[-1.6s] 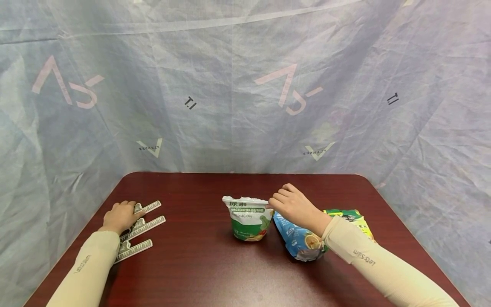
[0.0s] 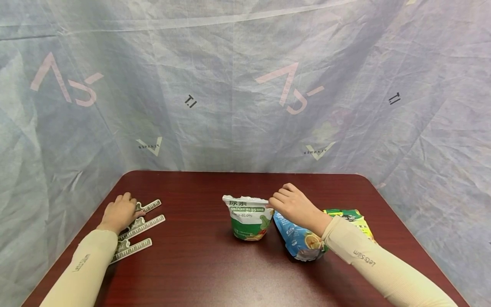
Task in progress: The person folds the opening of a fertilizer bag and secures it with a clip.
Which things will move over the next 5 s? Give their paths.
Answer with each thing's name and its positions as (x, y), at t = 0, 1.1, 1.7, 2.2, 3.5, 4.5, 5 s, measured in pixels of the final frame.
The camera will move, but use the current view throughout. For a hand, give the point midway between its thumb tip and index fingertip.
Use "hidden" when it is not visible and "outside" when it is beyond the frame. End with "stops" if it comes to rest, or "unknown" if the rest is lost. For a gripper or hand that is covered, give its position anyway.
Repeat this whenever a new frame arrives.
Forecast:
white piano-key clip with crown handle: (140, 211) (143, 207) (149, 201) (162, 197) (192, 189) (214, 189) (227, 194)
left hand: (139, 212) (142, 205) (150, 199) (163, 197) (192, 190) (213, 190) (226, 196)

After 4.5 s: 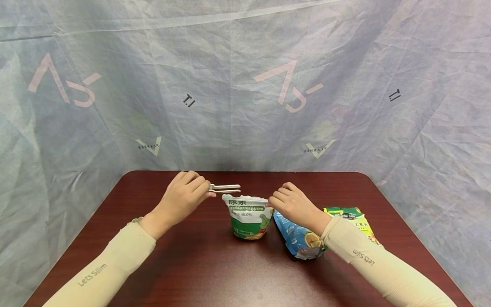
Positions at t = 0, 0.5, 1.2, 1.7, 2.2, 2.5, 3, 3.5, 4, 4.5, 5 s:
white piano-key clip with crown handle: (213, 188) (226, 194) (239, 198) (243, 199) (246, 200) (247, 200) (251, 201) (253, 200) stops
left hand: (212, 189) (225, 196) (235, 202) (239, 202) (242, 203) (243, 203) (246, 204) (249, 203) (253, 203) stops

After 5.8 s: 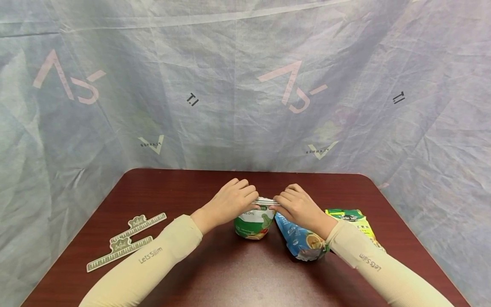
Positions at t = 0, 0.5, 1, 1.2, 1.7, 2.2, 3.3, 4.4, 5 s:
white piano-key clip with crown handle: (258, 202) (255, 202) (251, 201) (250, 201) (250, 201) (251, 201) (249, 205) (246, 204) (244, 204)
left hand: (256, 204) (256, 204) (248, 202) (240, 197) (231, 199) (231, 201) (230, 204) (227, 208) (225, 209)

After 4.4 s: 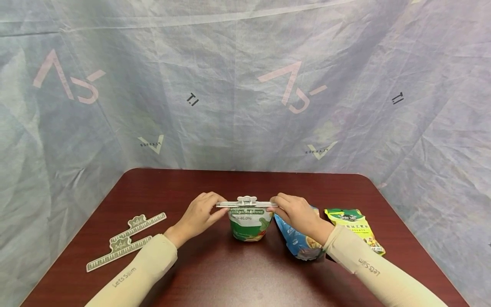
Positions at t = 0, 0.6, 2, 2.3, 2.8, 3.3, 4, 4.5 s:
white piano-key clip with crown handle: (246, 204) (243, 204) (237, 207) (235, 209) (230, 209) (226, 211) (225, 213) (223, 225)
green and white fertilizer bag: (249, 222) (246, 226) (238, 240) (234, 243) (230, 247) (228, 249) (226, 250) (223, 260)
left hand: (228, 208) (225, 209) (220, 209) (217, 211) (212, 213) (209, 216) (203, 209) (197, 213)
right hand: (268, 209) (267, 209) (260, 212) (257, 214) (252, 213) stops

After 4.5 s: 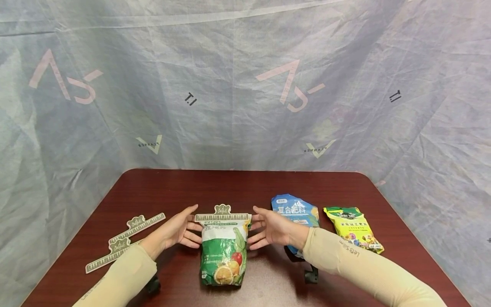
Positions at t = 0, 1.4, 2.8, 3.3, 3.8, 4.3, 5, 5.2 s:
left hand: (197, 213) (195, 225) (193, 227) (194, 227) (201, 216) (220, 205) (240, 197) (245, 197)
right hand: (252, 214) (249, 226) (250, 228) (252, 225) (254, 225) (258, 220) (271, 208) (275, 205)

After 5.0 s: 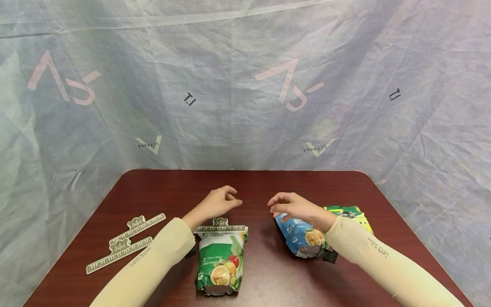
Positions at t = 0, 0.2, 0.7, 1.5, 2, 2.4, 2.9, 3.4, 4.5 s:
left hand: (240, 197) (245, 197) (258, 196) (268, 193) (271, 193) (270, 195) (271, 201) stops
right hand: (271, 207) (274, 205) (281, 200) (291, 195) (296, 193) (299, 193) (302, 194) (305, 196) (306, 201)

